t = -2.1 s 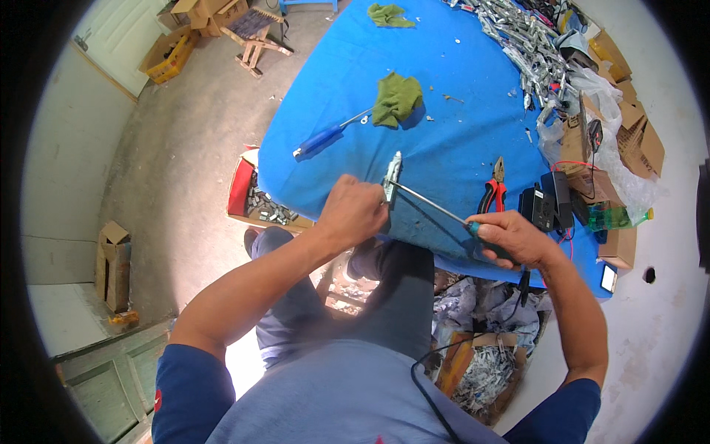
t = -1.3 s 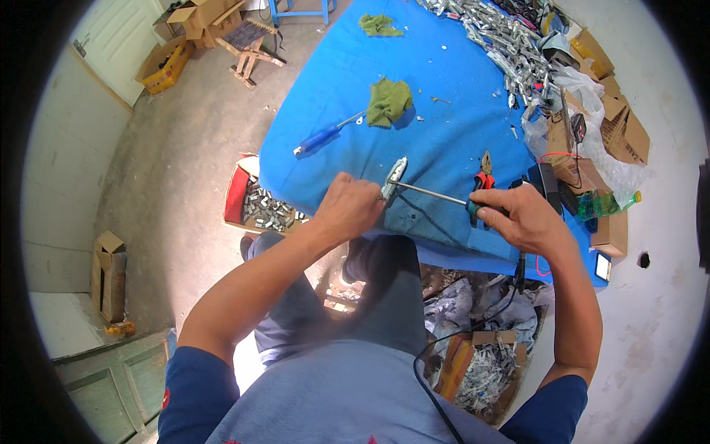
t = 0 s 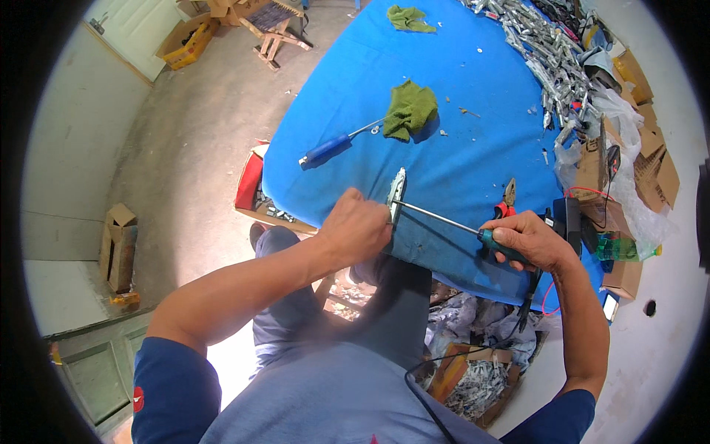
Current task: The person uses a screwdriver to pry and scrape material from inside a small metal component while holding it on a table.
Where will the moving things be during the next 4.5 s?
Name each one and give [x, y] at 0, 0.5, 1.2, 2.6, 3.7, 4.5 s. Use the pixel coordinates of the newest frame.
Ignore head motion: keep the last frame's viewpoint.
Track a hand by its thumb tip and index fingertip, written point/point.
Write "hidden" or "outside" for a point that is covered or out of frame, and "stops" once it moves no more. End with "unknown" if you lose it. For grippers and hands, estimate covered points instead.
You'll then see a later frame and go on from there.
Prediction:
teal-handled screwdriver: [467, 229] [465, 228] [465, 225] [456, 236] [423, 172] [387, 179]
left hand: [385, 227]/[374, 228] [385, 226]/[371, 227] [390, 224]/[374, 224] [386, 226]/[372, 228] [409, 226]/[390, 230] [377, 183]/[369, 197]
right hand: [494, 232]/[481, 235] [498, 250]/[490, 230] [498, 241]/[489, 228] [485, 245]/[470, 240] [419, 217]/[426, 207] [390, 222]/[410, 216]

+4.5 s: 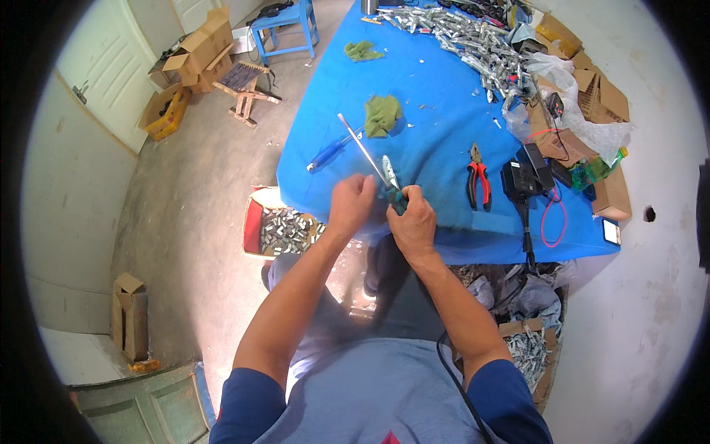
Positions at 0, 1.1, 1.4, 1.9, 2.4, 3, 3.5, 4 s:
teal-handled screwdriver: [377, 171] [409, 147] [429, 137] [460, 237] [442, 236] [445, 235] [450, 222] [453, 220]
small silver metal component: [392, 179] [403, 182] [408, 182] [406, 180] stops
left hand: [371, 175]/[367, 192] [383, 164]/[370, 167] [396, 189]/[383, 184] [396, 188]/[385, 185] [395, 190]/[384, 187] [395, 193]/[384, 191] stops
right hand: [389, 205]/[403, 194] [428, 177]/[431, 171] [434, 163]/[440, 160] [472, 275]/[477, 247] [459, 268]/[461, 247] [461, 263]/[460, 244] [472, 246]/[466, 231] [478, 240]/[470, 229]

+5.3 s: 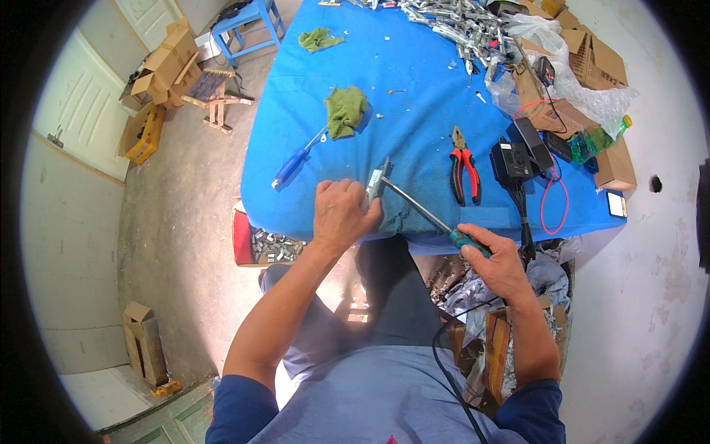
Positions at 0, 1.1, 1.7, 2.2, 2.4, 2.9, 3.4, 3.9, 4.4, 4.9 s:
teal-handled screwdriver: [440, 224] [448, 201] [376, 157] [374, 167] [379, 163] [332, 166] [377, 140] [444, 231] [437, 255] [435, 253]
small silver metal component: [376, 181] [377, 183] [376, 194] [377, 218] [377, 220] [361, 191] [376, 197] stops
left hand: [374, 201]/[358, 203] [375, 201]/[359, 205] [382, 210]/[364, 215] [390, 235]/[373, 241] [400, 250]/[391, 255] [343, 191]/[338, 204] [356, 199]/[345, 201] [348, 179]/[338, 184] [361, 201]/[349, 196] [358, 214]/[350, 200]
right hand: [465, 250]/[462, 229] [459, 239]/[461, 224] [378, 199]/[395, 186] [381, 216]/[390, 197] [381, 214]/[387, 201] [378, 186]/[371, 170] [405, 185]/[404, 162] [463, 273]/[463, 244] [463, 291]/[461, 262] [464, 284]/[461, 264]

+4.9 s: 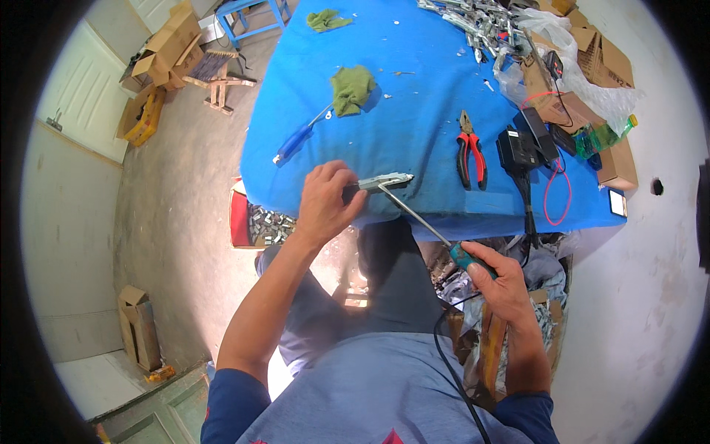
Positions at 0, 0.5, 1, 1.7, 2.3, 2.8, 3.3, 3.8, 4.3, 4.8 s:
teal-handled screwdriver: [439, 236] [431, 226] [434, 222] [431, 220] [428, 219] [430, 214] [425, 214] [437, 206] [428, 216] [418, 226]
small silver metal component: [383, 181] [380, 175] [380, 175] [380, 175] [378, 173] [375, 171] stops
right hand: [468, 269]/[465, 248] [456, 262]/[454, 238] [457, 253]/[457, 227] [448, 252]/[454, 226] [446, 254]/[449, 230] [453, 246]/[455, 214] [449, 253]/[449, 216] [460, 225]/[458, 220] [449, 231]/[439, 239] [439, 242]/[420, 249]

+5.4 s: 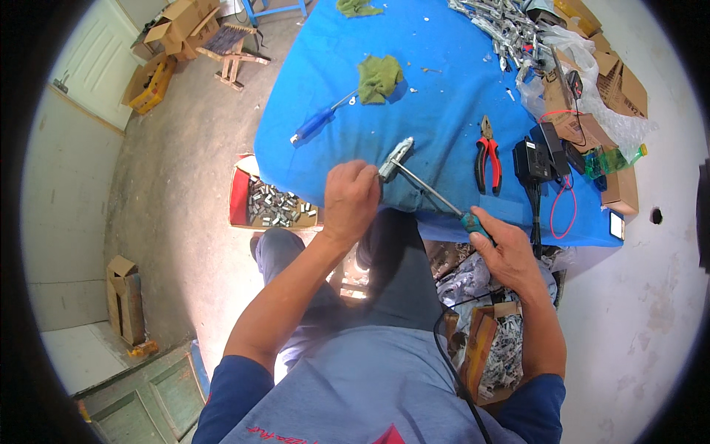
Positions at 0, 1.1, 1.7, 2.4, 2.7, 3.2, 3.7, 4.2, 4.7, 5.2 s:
teal-handled screwdriver: [449, 205] [437, 214] [434, 207] [449, 213] [444, 150] [423, 165] [420, 195] [407, 189] [456, 115] [461, 247]
small silver metal component: [394, 161] [388, 156] [382, 150] [393, 162] [393, 163] [393, 188] [403, 232] [416, 238] [405, 192] [390, 188]
left hand: [373, 180]/[375, 169] [370, 178]/[371, 165] [371, 175]/[370, 166] [371, 179]/[372, 169] [372, 182]/[372, 176] [389, 214]/[383, 203] [372, 236]/[375, 232] [385, 235]/[385, 248] [397, 202]/[392, 225] [390, 198]/[381, 218]
right hand: [471, 240]/[475, 212] [452, 235]/[445, 229] [453, 226]/[442, 229] [455, 241]/[449, 246] [431, 189]/[432, 182] [395, 199]/[406, 186] [424, 237]/[415, 218] [428, 229]/[413, 216] [451, 148]/[447, 138] [481, 283]/[476, 256]

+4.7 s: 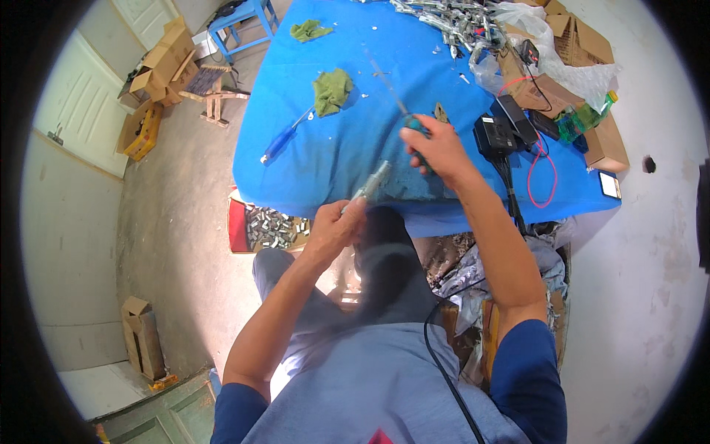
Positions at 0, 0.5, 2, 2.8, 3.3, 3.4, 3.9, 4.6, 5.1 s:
teal-handled screwdriver: [402, 108] [430, 230] [427, 224] [424, 209] [425, 213] [425, 211] [424, 199] [428, 148] [388, 169]
small silver metal component: [367, 189] [357, 190] [358, 190] [358, 187] [355, 186] [357, 185] [358, 187] [372, 194] [364, 233]
left hand: [360, 199]/[362, 222] [357, 198]/[355, 219] [364, 202]/[354, 220] [363, 200]/[355, 221] [360, 200]/[351, 221] [361, 200]/[350, 222] [362, 202]/[352, 222] [376, 209]/[364, 227] [379, 251]/[370, 263]
right hand: [401, 139]/[400, 132] [455, 262]/[448, 237] [458, 245]/[447, 224] [457, 222]/[445, 213] [455, 228]/[445, 213] [455, 226]/[445, 211] [458, 209]/[446, 198] [433, 183]/[437, 175] [370, 210]/[377, 202]

